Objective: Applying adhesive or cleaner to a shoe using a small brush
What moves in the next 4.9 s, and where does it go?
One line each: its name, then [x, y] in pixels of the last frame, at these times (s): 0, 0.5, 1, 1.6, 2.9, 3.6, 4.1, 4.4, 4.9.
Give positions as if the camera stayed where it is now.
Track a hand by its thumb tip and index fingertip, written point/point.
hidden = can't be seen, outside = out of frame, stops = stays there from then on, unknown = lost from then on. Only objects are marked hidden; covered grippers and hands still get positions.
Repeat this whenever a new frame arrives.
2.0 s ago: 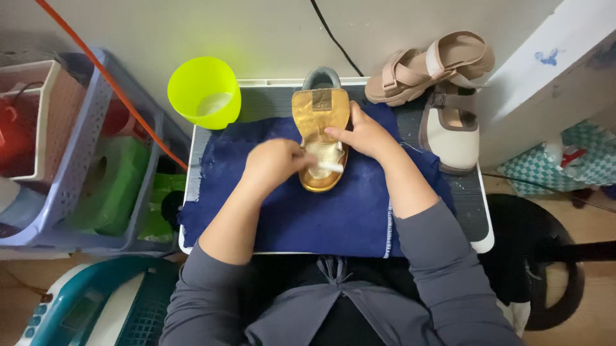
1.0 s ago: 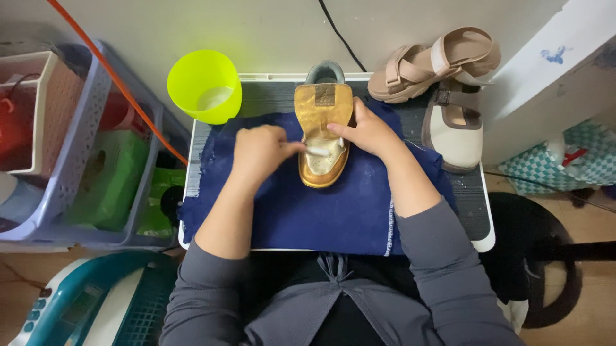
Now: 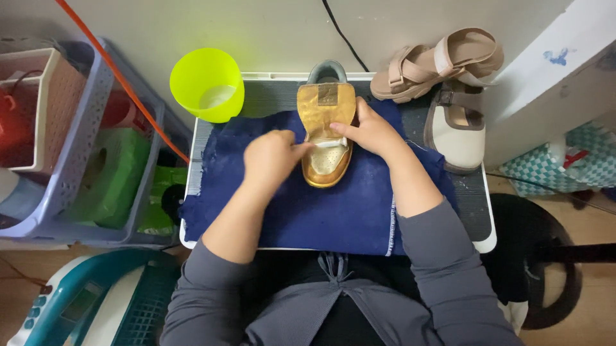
white toothbrush: [317, 145] [291, 146] [299, 174] [292, 168] [286, 159] [294, 169] [308, 182] [293, 167] [311, 177]
left hand: [309, 148]/[290, 150] [289, 146]/[273, 153] [296, 172]/[281, 177] [293, 168]/[281, 171] [285, 156]/[276, 152] [294, 168]/[284, 161] [309, 182]/[296, 169] [291, 168]/[274, 156] [314, 181]/[294, 164]

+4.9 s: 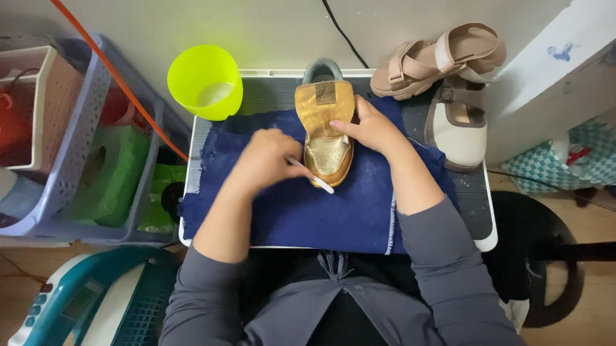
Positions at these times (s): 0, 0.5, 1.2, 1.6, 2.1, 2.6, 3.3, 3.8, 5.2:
white toothbrush: [311, 175] [323, 177] [305, 164] [308, 162] [325, 165] [326, 155] [323, 151] [321, 152] [325, 162]
left hand: [314, 179]/[294, 162] [325, 180]/[305, 163] [306, 166]/[284, 153] [309, 164]/[286, 153] [325, 165]/[304, 156] [315, 155]/[307, 153] [315, 152]/[311, 156] [318, 152]/[309, 155] [320, 159]/[311, 159]

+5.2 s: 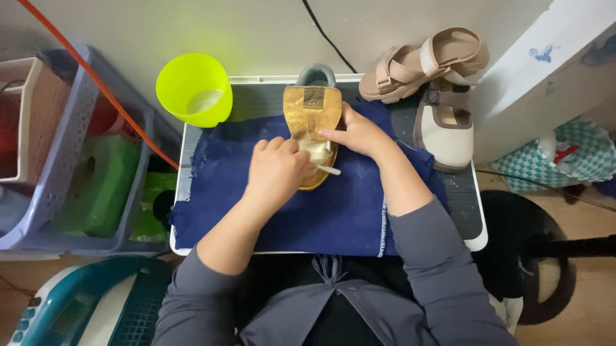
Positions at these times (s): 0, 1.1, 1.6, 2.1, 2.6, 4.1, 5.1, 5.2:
white toothbrush: [316, 166] [301, 145] [304, 148] [305, 150] [279, 151] [293, 168] [277, 157] [292, 175]
left hand: [310, 164]/[302, 164] [285, 145]/[278, 144] [295, 150]/[286, 148] [298, 152]/[282, 153] [272, 154]/[255, 158] [289, 168]/[278, 168] [272, 161]/[260, 159] [288, 176]/[279, 171]

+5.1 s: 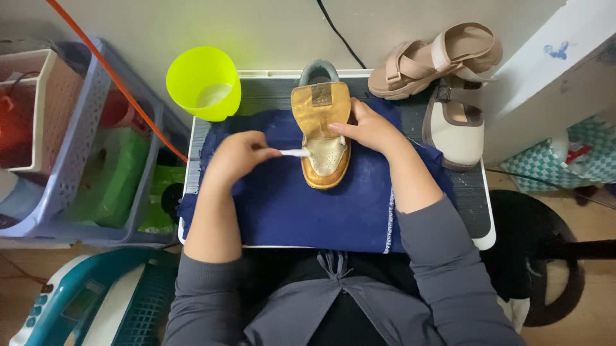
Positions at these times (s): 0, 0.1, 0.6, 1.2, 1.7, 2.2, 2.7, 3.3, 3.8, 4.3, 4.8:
white toothbrush: [283, 152] [298, 170] [291, 158] [285, 152] [303, 156] [309, 153] [309, 145] [288, 141] [312, 154] stops
left hand: [278, 156]/[266, 153] [294, 170]/[284, 166] [286, 160]/[276, 156] [281, 153]/[267, 147] [298, 158]/[281, 153] [304, 155]/[289, 151] [299, 147]/[282, 145] [281, 144]/[265, 142] [305, 156]/[291, 152] [312, 156]/[300, 155] [306, 154]/[294, 150]
right hand: [328, 128]/[338, 106] [327, 129]/[338, 106] [327, 130]/[339, 105] [326, 133]/[336, 112] [325, 133]/[342, 108] [325, 119]/[331, 79] [328, 118]/[336, 94] stops

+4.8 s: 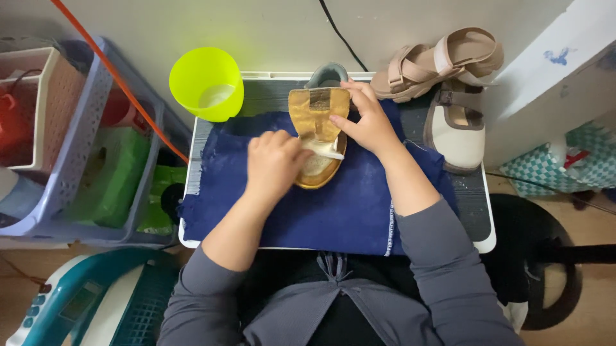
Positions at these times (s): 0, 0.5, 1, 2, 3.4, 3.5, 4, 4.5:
white toothbrush: [317, 153] [296, 150] [301, 158] [297, 172] [284, 150] [282, 148] [274, 145] [295, 154]
left hand: [308, 155]/[296, 151] [288, 152]/[271, 150] [295, 157]/[281, 154] [293, 172]/[283, 163] [283, 149]/[273, 144] [280, 146]/[270, 140] [273, 142]/[262, 141] [296, 152]/[284, 148]

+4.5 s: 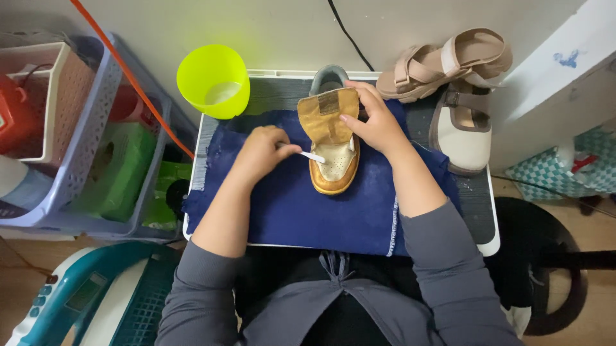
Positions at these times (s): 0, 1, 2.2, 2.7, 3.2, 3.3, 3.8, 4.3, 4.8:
white toothbrush: [300, 152] [307, 156] [299, 168] [293, 168] [299, 175] [295, 173] [294, 172] [305, 178] [315, 178]
left hand: [301, 150]/[289, 146] [304, 154]/[285, 155] [299, 168]/[283, 164] [297, 168]/[279, 158] [303, 179]/[287, 164] [300, 177]/[285, 162] [298, 174]/[282, 161] [310, 183]/[293, 165] [320, 180]/[307, 165]

